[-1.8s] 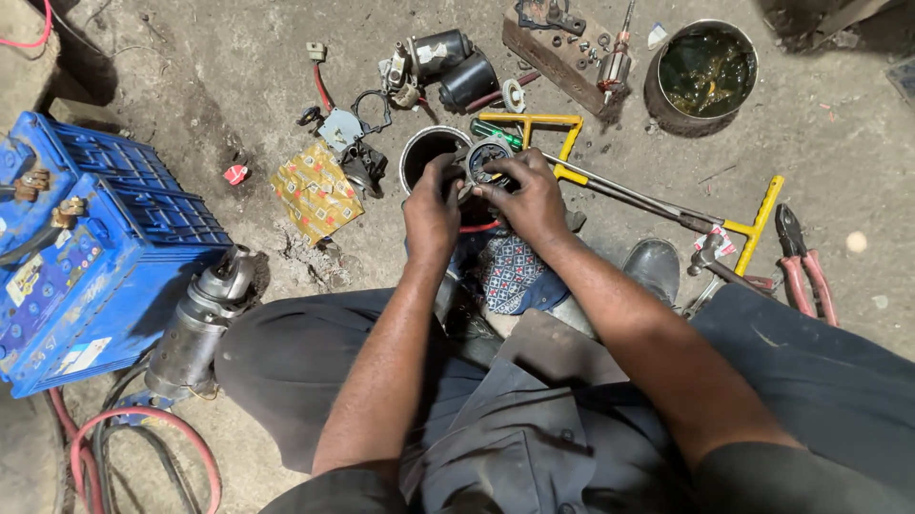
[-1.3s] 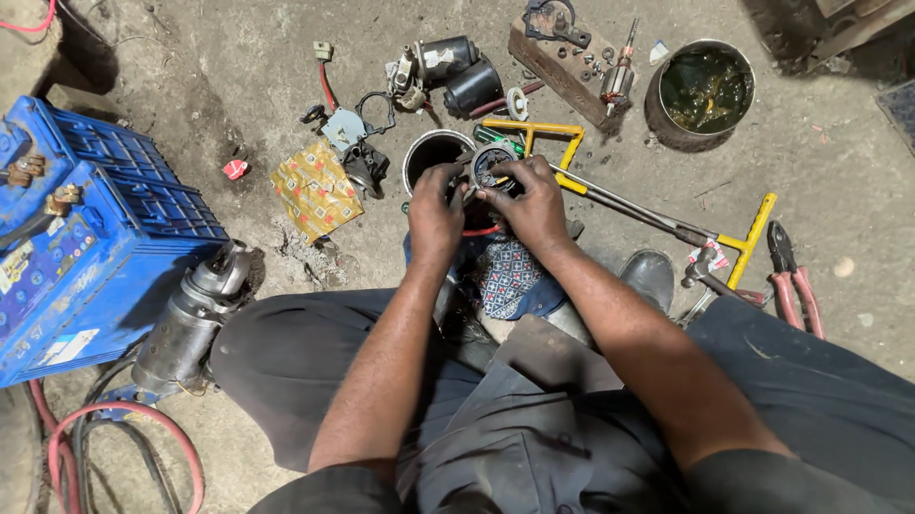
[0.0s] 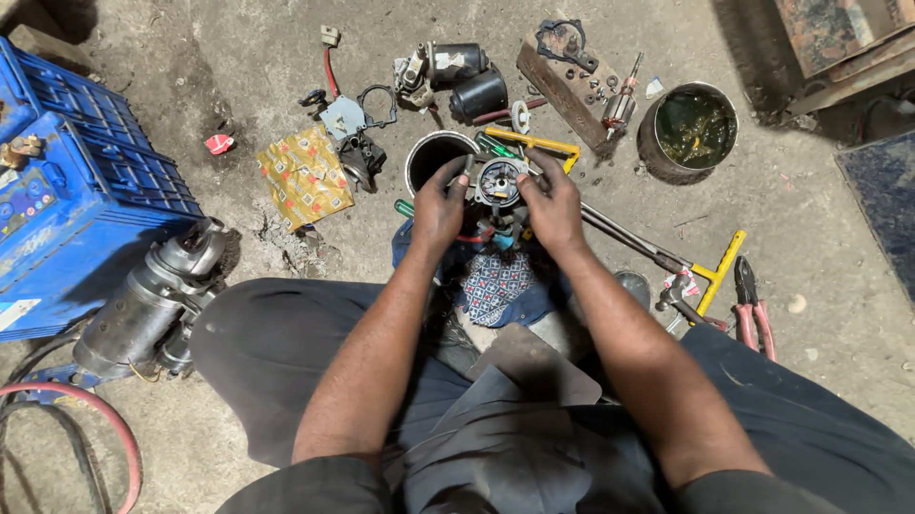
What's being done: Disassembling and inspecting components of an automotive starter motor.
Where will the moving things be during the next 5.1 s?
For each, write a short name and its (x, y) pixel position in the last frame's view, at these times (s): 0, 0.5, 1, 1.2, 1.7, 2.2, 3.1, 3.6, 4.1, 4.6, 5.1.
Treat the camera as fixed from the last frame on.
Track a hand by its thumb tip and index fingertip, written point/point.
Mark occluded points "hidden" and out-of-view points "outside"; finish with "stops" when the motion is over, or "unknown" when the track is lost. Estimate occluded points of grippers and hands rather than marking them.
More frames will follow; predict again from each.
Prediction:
round metal motor housing with brush holder and wires: (500, 184) (505, 188) (508, 186) (508, 188) (508, 188) (488, 188) (455, 174) (453, 172) (451, 172) stops
blue patterned cloth rag: (497, 287) (497, 287) (497, 287) (497, 287) (497, 287) (497, 287) (497, 287) (494, 296) (477, 291) (467, 286) (467, 286)
left hand: (467, 177)/(462, 158) (472, 168)/(474, 154) (474, 164)/(476, 151) (474, 167)/(476, 151) (476, 164)/(479, 150) (453, 168)/(457, 154) (417, 162)/(429, 155) (415, 160)/(425, 151) (412, 158)/(422, 152) stops
right hand: (520, 178)/(527, 150) (525, 184)/(520, 167) (527, 181)/(522, 167) (527, 181)/(523, 167) (529, 180)/(523, 167) (506, 178)/(500, 162) (519, 318)/(505, 307) (528, 331)/(509, 329) (504, 244)/(505, 238) (507, 235)/(513, 229) (510, 234)/(506, 228)

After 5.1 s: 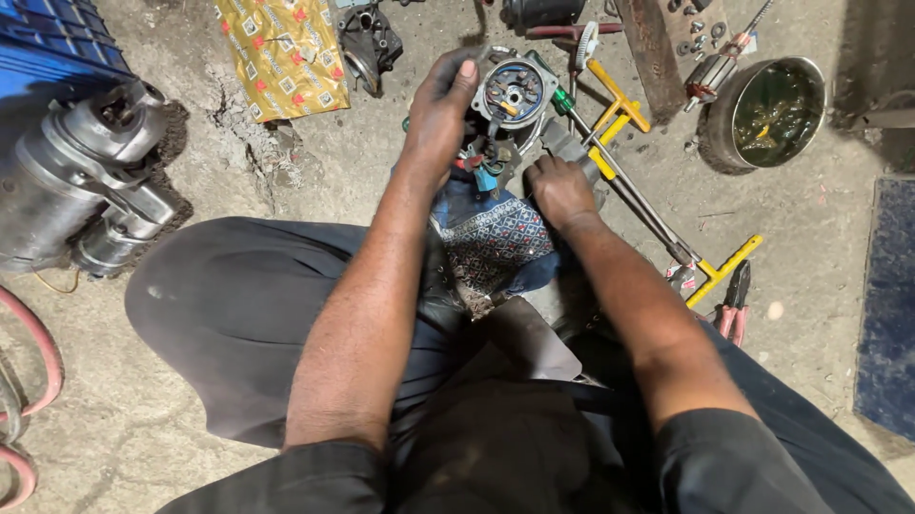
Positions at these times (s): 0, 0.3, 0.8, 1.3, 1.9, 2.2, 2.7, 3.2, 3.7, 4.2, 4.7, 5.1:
round metal motor housing with brush holder and wires: (512, 96) (512, 97) (515, 95) (513, 100) (513, 104) (512, 106) (518, 92) (517, 87) (515, 82) (522, 83) (525, 84) (533, 105)
blue patterned cloth rag: (495, 243) (495, 243) (495, 243) (495, 243) (495, 243) (492, 248) (502, 249) (507, 248) (496, 250) (492, 243) (495, 241) (524, 232)
left hand: (475, 63)/(481, 52) (473, 62)/(482, 51) (477, 62)/(485, 50) (474, 67)/(483, 56) (476, 70)/(483, 59) (474, 70)/(483, 59) (478, 57)/(489, 45) (473, 53)/(485, 40) (471, 50)/(482, 38) (478, 49)/(486, 35) (480, 49)/(486, 34) (497, 76)/(496, 58)
right hand: (541, 182)/(537, 174) (534, 169)/(538, 163) (508, 181)/(514, 176) (506, 185)/(515, 177) (510, 178)/(514, 176) (510, 179)/(521, 174) (519, 218)/(522, 215) (488, 243)/(489, 236) (494, 216)/(495, 209) (512, 237)/(517, 228) (534, 226)/(539, 203) (608, 129)/(609, 122)

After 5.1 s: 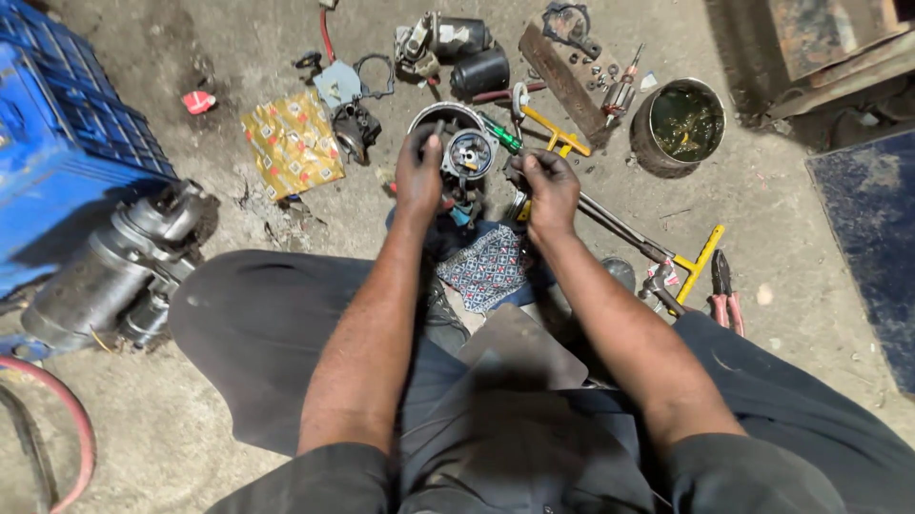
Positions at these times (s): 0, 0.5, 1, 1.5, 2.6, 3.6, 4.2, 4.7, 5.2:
round metal motor housing with brush holder and wires: (469, 154) (482, 157) (490, 159) (491, 149) (500, 154) (503, 161) (489, 165) (473, 159) (478, 163)
left hand: (436, 138)/(434, 129) (454, 144)/(443, 131) (458, 160)/(443, 157) (469, 162)/(466, 172) (472, 155)/(462, 143) (487, 140)/(478, 134) (465, 136)/(455, 135) (446, 146)/(437, 142) (449, 153)/(441, 153)
right hand: (528, 157)/(527, 153) (520, 148)/(518, 144) (533, 134)/(525, 131) (526, 109)/(518, 109) (506, 119)/(500, 113) (510, 120)/(494, 119) (537, 99)/(491, 98) (520, 146)/(523, 136) (478, 193)/(489, 156)

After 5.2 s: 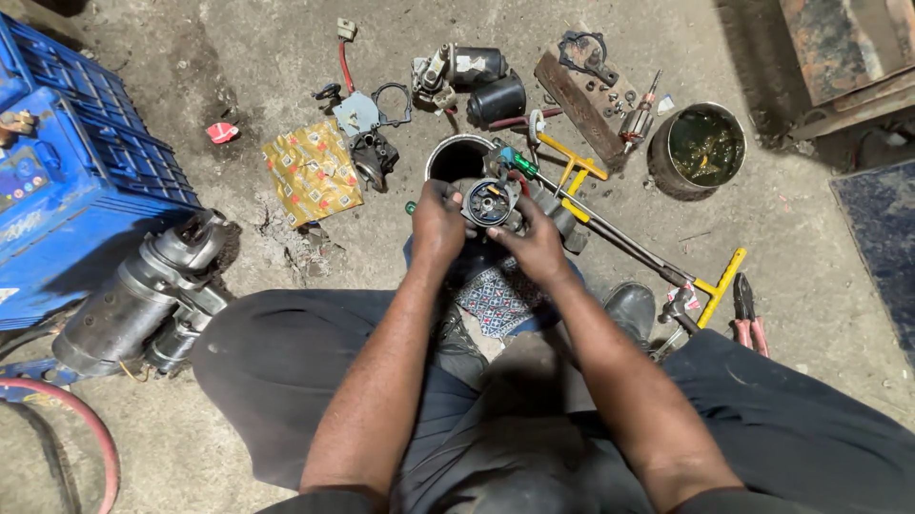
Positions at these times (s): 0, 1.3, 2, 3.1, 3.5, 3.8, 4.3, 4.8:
right hand: (489, 233)/(500, 195) (485, 218)/(488, 203) (489, 231)/(490, 218) (487, 215)/(496, 200) (486, 213)/(493, 200) (486, 212)/(493, 200) (489, 207)/(496, 198) (490, 205)/(499, 206)

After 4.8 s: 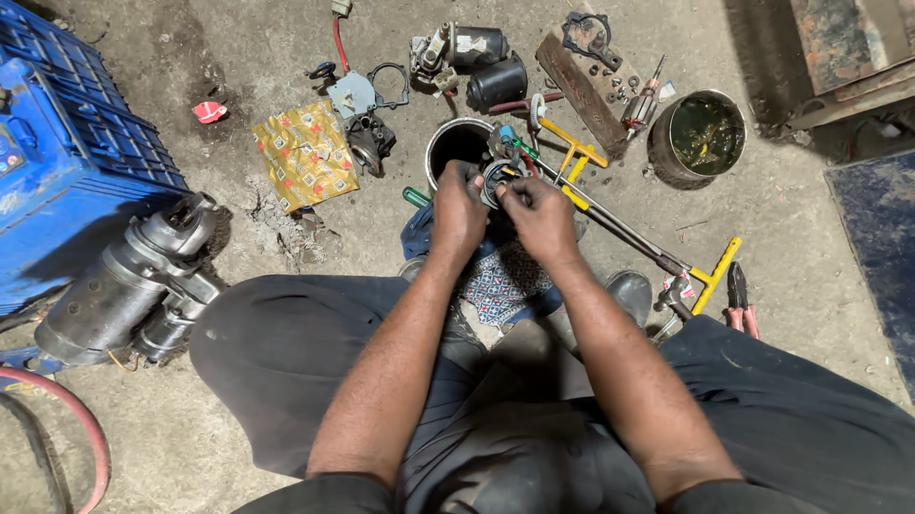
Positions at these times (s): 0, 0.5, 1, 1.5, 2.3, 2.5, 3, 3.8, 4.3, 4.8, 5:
right hand: (500, 190)/(508, 191) (507, 185)/(502, 194) (501, 201)/(508, 184) (503, 196)/(510, 188) (503, 192)/(507, 179) (506, 189)/(511, 176) (505, 188)/(511, 179) (514, 188)/(516, 182) (513, 187)/(517, 181) (520, 189)/(516, 188) (520, 187)/(517, 189)

